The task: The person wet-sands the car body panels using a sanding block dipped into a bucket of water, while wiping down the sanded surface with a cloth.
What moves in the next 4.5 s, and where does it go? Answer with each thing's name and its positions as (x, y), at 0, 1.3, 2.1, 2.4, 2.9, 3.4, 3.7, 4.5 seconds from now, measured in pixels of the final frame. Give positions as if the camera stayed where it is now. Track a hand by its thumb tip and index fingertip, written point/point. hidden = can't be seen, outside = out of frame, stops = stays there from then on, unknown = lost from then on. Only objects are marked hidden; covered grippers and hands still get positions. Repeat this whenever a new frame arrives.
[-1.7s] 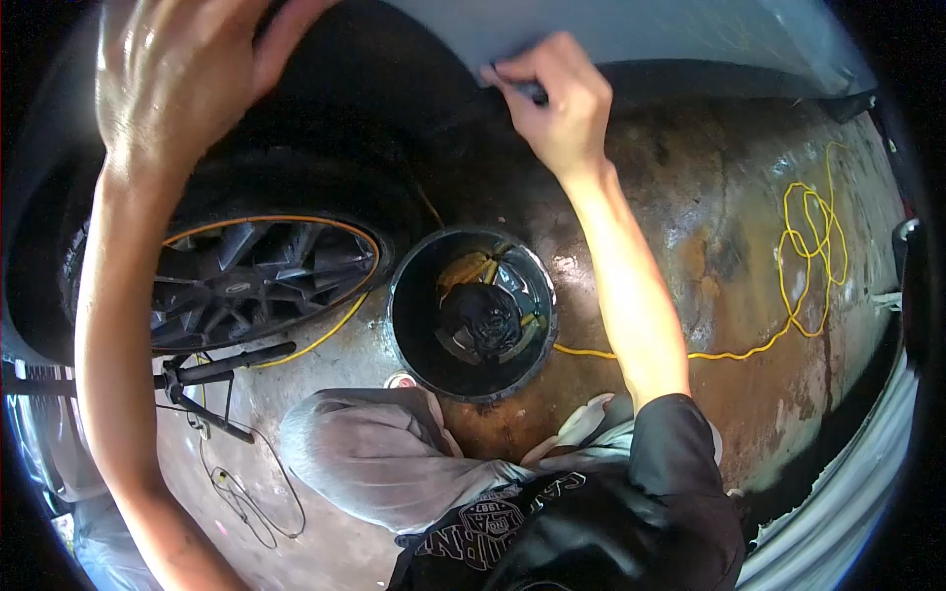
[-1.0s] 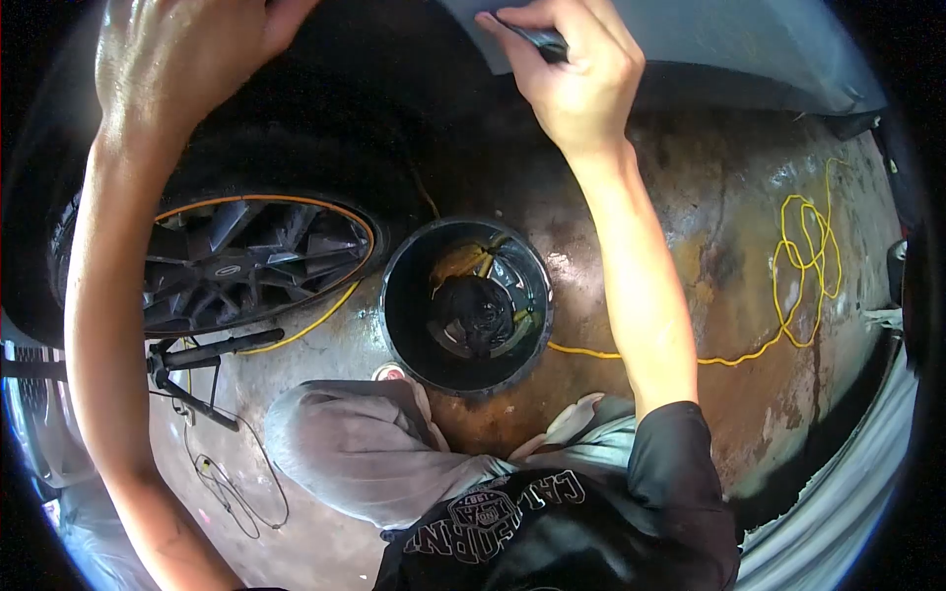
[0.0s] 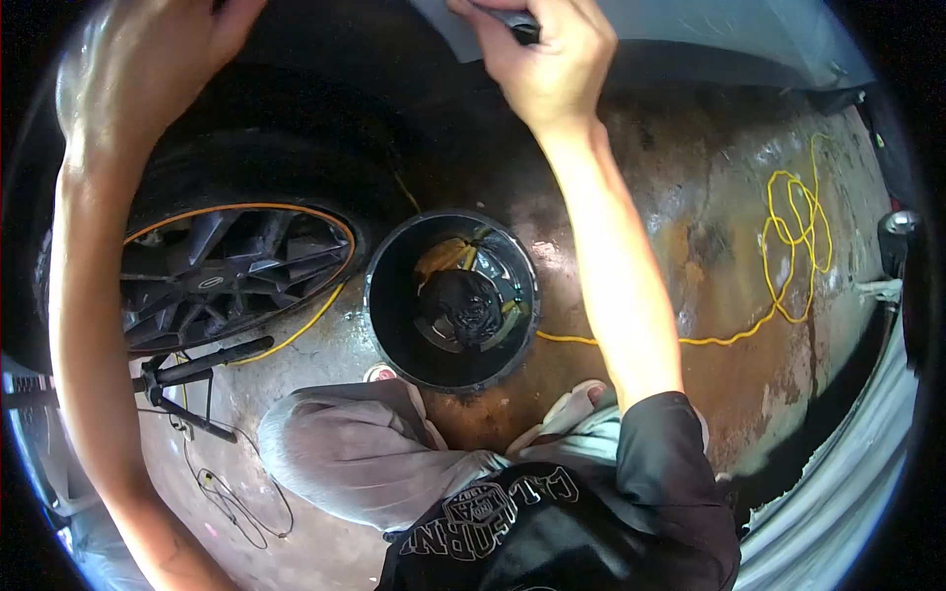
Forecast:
small dark sanding block with sandpaper: (514, 27) (541, 32) (521, 6) outside (527, 38) (519, 58) (503, 68) (590, 85)
right hand: (457, 7)/(483, 4) (501, 10)/(530, 12) outside outside (478, 13)/(505, 9) (485, 41)/(504, 40) (477, 46)/(490, 43) (549, 54)/(572, 61)

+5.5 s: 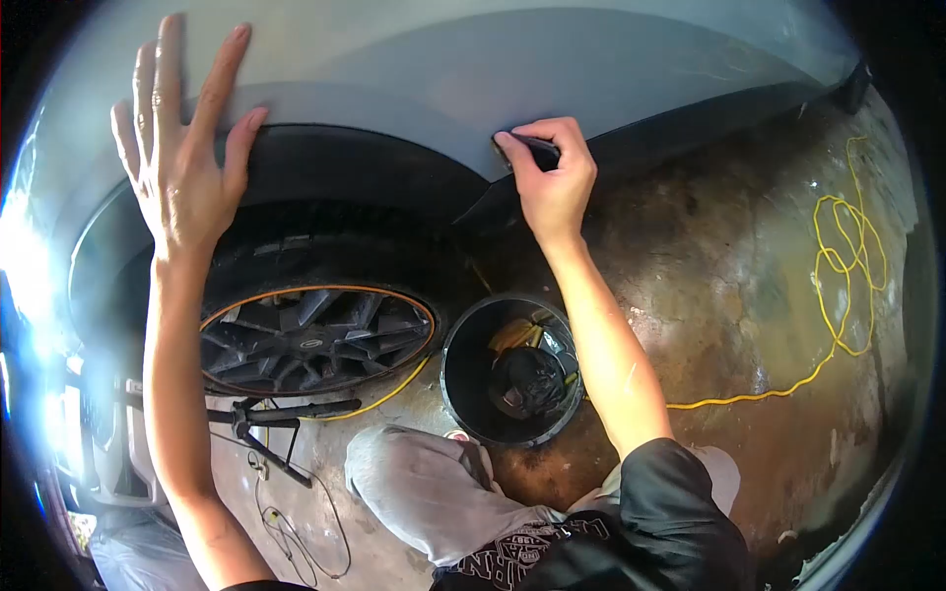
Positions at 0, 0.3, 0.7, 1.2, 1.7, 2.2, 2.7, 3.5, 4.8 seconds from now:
small dark sanding block with sandpaper: (535, 149) (484, 121) (483, 103) (472, 116) (467, 114) (471, 105) (385, 79) (569, 172) (638, 189)
left hand: (255, 97)/(252, 28) (256, 96)/(259, 27) (255, 94)/(255, 29) (228, 101)/(216, 50) (216, 111)/(216, 46) (218, 111)/(220, 48) (218, 113)/(191, 48) (210, 110)/(189, 49) (525, 383)/(524, 366)
right hand: (502, 136)/(521, 134) (444, 108)/(466, 105) (455, 91)/(467, 87) (453, 102)/(446, 102) (450, 105)/(439, 103) (453, 98)/(444, 95) (370, 71)/(352, 75) (555, 164)/(556, 160) (621, 188)/(647, 174)

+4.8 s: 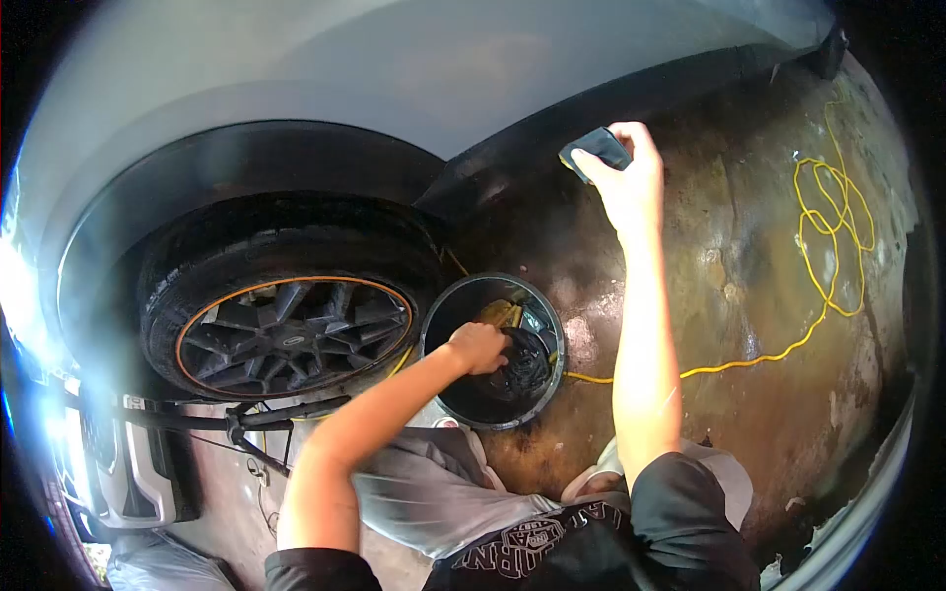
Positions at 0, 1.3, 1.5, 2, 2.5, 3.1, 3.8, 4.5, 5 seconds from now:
small dark sanding block with sandpaper: (596, 152) (608, 127) (635, 123) (578, 155) (568, 168) (452, 229) (178, 126) (68, 191) (65, 194)
dark wet cloth: (516, 363) (408, 183) (260, 156) (286, 167) (520, 362) (513, 378) stops
left hand: (506, 363)/(503, 346) (484, 181)/(496, 166) (347, 149)/(370, 122) (394, 134)/(395, 128) (514, 362)/(536, 317) (429, 232)/(427, 225) (209, 248)/(212, 232) (201, 236)/(226, 230) (189, 238)/(211, 225)
right hand: (577, 153)/(603, 137) (588, 124)/(612, 108) (614, 117)/(633, 106) (558, 158)/(577, 144) (551, 175)/(579, 139) (452, 279)/(482, 199) (180, 109)/(166, 98) (79, 193)/(58, 192) (78, 206)/(59, 200)

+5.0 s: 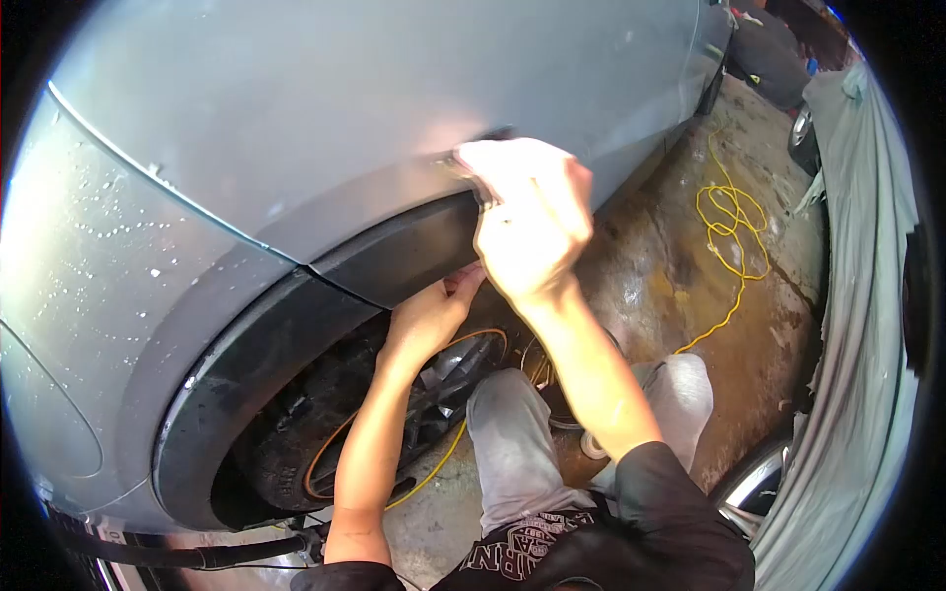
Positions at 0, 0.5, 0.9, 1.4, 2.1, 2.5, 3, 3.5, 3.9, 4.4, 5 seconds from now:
small dark sanding block with sandpaper: (480, 157) (534, 150) (500, 142) (502, 142) (520, 142) (502, 146) (523, 139) (417, 148) (518, 143) (440, 136) (494, 153)
right hand: (489, 184)/(472, 154) (529, 152)/(527, 136) (515, 158)/(492, 122) (512, 162)/(499, 135) (526, 154)/(513, 132) (517, 162)/(498, 140) (529, 153)/(516, 131) (411, 177)/(401, 149) (516, 155)/(512, 147) (459, 151)/(447, 133) (502, 172)/(483, 152)

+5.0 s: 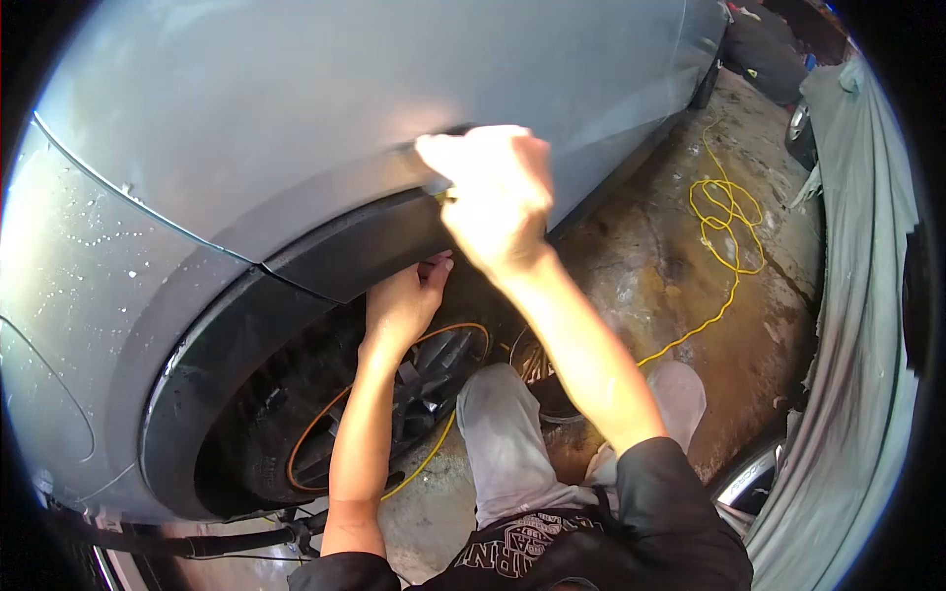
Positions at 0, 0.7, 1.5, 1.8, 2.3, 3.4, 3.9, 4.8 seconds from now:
small dark sanding block with sandpaper: (440, 151) (597, 347) (566, 378) (588, 370) (605, 358) (602, 324) (603, 318) (586, 312)
dark wet cloth: (562, 390) (562, 390) (562, 390) (573, 382) (581, 366) (525, 153) (483, 149) (521, 142)
left hand: (444, 265)/(440, 257) (511, 206)/(489, 124) (441, 233)/(411, 146) (540, 291)/(537, 262) (494, 344)/(493, 336) (506, 177)/(524, 152) (490, 167)/(514, 131) (543, 173)/(560, 150)
right hand: (452, 169)/(427, 150) (592, 345)/(592, 336) (558, 390)/(566, 380) (576, 367)/(576, 364) (601, 333)/(596, 341) (598, 302)/(588, 301) (597, 300)/(589, 299) (576, 312)/(571, 302)

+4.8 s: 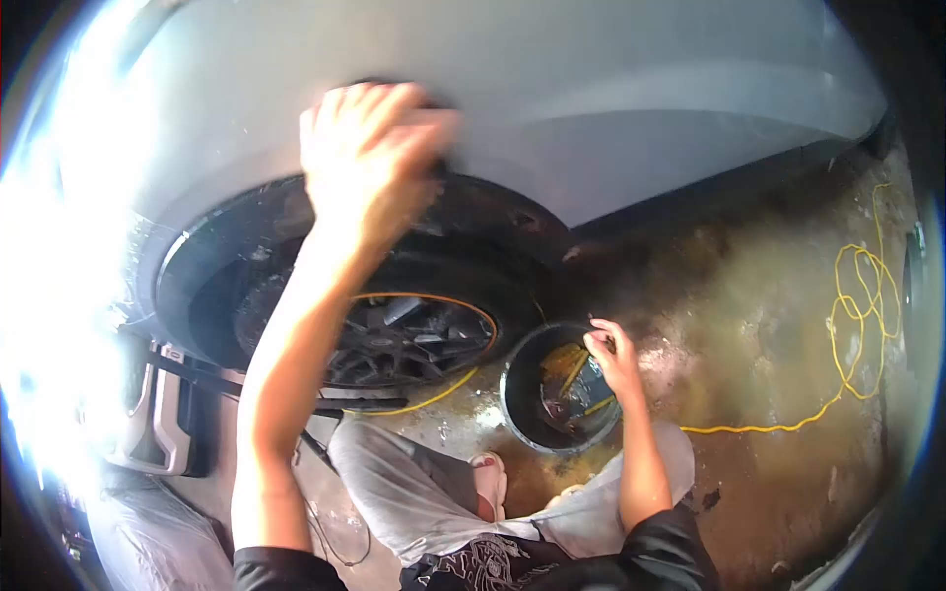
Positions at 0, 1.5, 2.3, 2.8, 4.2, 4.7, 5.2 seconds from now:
small dark sanding block with sandpaper: (603, 343) (574, 394) (598, 413) (613, 425) (754, 559) (866, 159) hidden
dark wet cloth: (406, 118) (561, 404) (551, 386) (556, 378) hidden hidden hidden
left hand: (428, 158)/(439, 128) (577, 402)/(572, 391) (551, 403)/(558, 380) (553, 378)/(559, 348) unknown
right hand: (587, 337)/(594, 323) (538, 406)/(544, 370) (521, 444)/(515, 417) (631, 422)/(639, 410) (784, 549)/(783, 540) (861, 143)/(856, 148) outside

